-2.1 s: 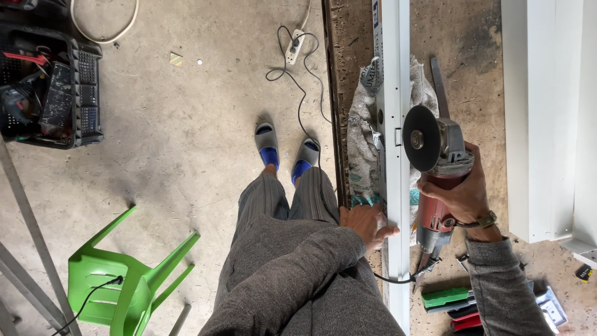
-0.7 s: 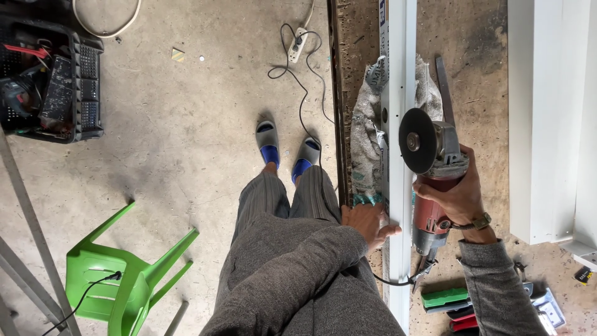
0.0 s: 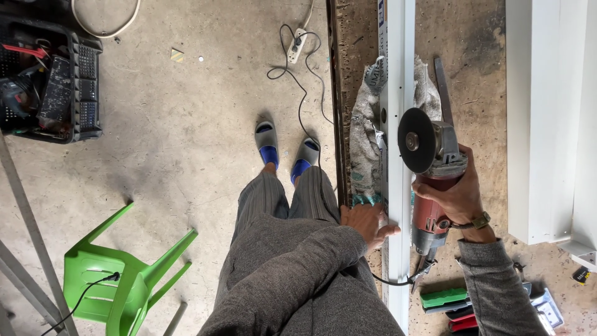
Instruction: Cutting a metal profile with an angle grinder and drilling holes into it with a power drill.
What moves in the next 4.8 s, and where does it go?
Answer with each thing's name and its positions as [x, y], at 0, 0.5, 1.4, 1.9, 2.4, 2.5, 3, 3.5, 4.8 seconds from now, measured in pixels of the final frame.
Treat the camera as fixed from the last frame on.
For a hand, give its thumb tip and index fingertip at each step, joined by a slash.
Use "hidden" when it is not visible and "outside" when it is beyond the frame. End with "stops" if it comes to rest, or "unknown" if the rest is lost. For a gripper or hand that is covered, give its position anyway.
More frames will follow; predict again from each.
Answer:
right hand: [403, 191]/[436, 149] [404, 190]/[438, 149] [408, 189]/[440, 146] [408, 189]/[440, 146] [406, 190]/[438, 146] [408, 190]/[440, 146] [413, 188]/[447, 145] [410, 188]/[441, 144] [409, 189]/[440, 145]

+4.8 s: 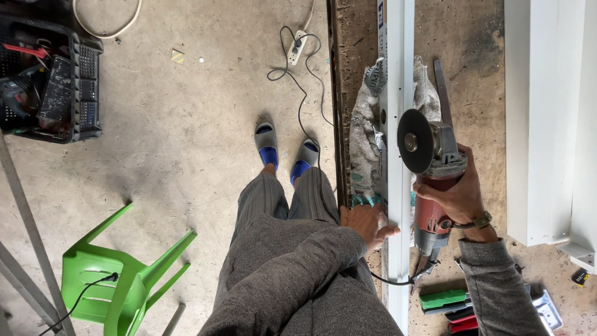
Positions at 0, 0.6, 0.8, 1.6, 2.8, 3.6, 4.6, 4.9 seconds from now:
red angle grinder: [434, 189] [436, 187] [436, 187] [460, 198] [449, 187] [455, 186] [419, 151] [342, 108]
left hand: [401, 230]/[381, 217] [402, 231]/[382, 219] [403, 228]/[382, 217] [400, 229]/[381, 213] [406, 231]/[381, 218] [407, 230]/[382, 215] [315, 182]/[336, 157] [230, 131]/[285, 86]
right hand: [408, 190]/[439, 147] [405, 190]/[439, 146] [405, 190]/[437, 146] [444, 201]/[485, 163] [419, 191]/[453, 147] [421, 191]/[459, 146] [435, 131]/[443, 124] [343, 89]/[364, 93]

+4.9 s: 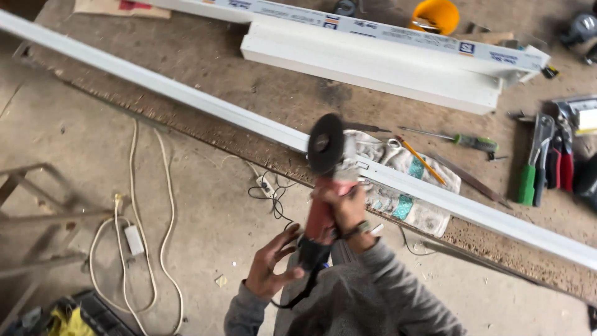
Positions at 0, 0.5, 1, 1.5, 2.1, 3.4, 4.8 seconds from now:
red angle grinder: [325, 201] [273, 183] [225, 137] [221, 72] [252, 81] [242, 78] [242, 78]
left hand: [303, 271]/[295, 224] [282, 231]/[269, 212] [230, 175]/[207, 165] [197, 96]/[209, 58] [232, 94]/[249, 73] [308, 166]/[308, 157] unknown
right hand: [314, 194]/[323, 182] [258, 188]/[264, 169] [315, 188]/[306, 157] [391, 180]/[399, 159] [403, 194]/[420, 186] [531, 185]/[529, 177] unknown

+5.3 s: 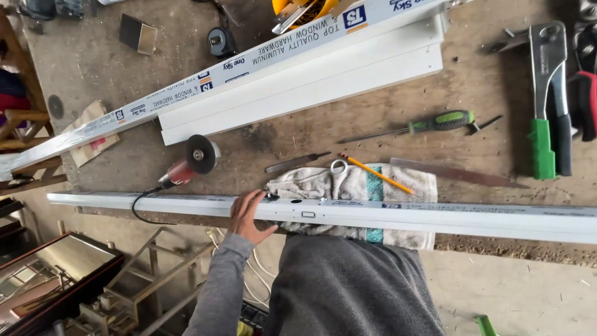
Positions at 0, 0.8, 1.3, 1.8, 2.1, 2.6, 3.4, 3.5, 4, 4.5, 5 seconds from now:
dark teal power drill: hidden [275, 303] [267, 291] [256, 275] [256, 271] [259, 269] [265, 271] [267, 270] [270, 269] stops
left hand: [275, 228]/[264, 194] [298, 223]/[291, 199] [305, 223]/[298, 198] [305, 226]/[297, 199] [305, 227]/[295, 200] stops

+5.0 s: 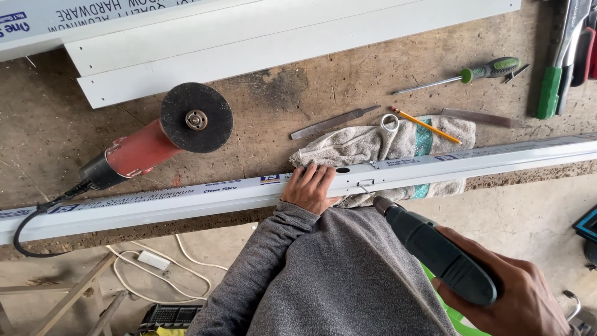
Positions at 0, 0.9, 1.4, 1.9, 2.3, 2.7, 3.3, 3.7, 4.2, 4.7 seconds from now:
dark teal power drill: [438, 254] [436, 253] [440, 260] [448, 262] [444, 262] [446, 261] [442, 255] [444, 253] [440, 239] [447, 229]
right hand: [440, 287]/[441, 228] [438, 287]/[443, 226] [438, 289]/[447, 239] [446, 293]/[457, 240] [444, 294]/[453, 239] [444, 295]/[456, 241] [444, 290]/[453, 231] [443, 288]/[449, 225] [445, 270]/[435, 207] [452, 258]/[439, 196]

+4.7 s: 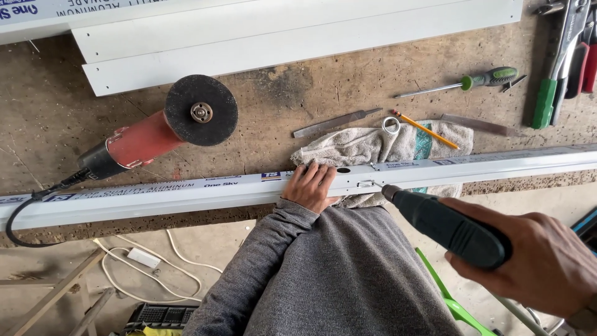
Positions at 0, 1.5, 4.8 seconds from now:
dark teal power drill: [450, 229] [580, 281] outside
left hand: [340, 198]/[332, 166] [362, 181]/[361, 186] outside
right hand: [453, 258]/[442, 196] [527, 293]/[546, 249] unknown

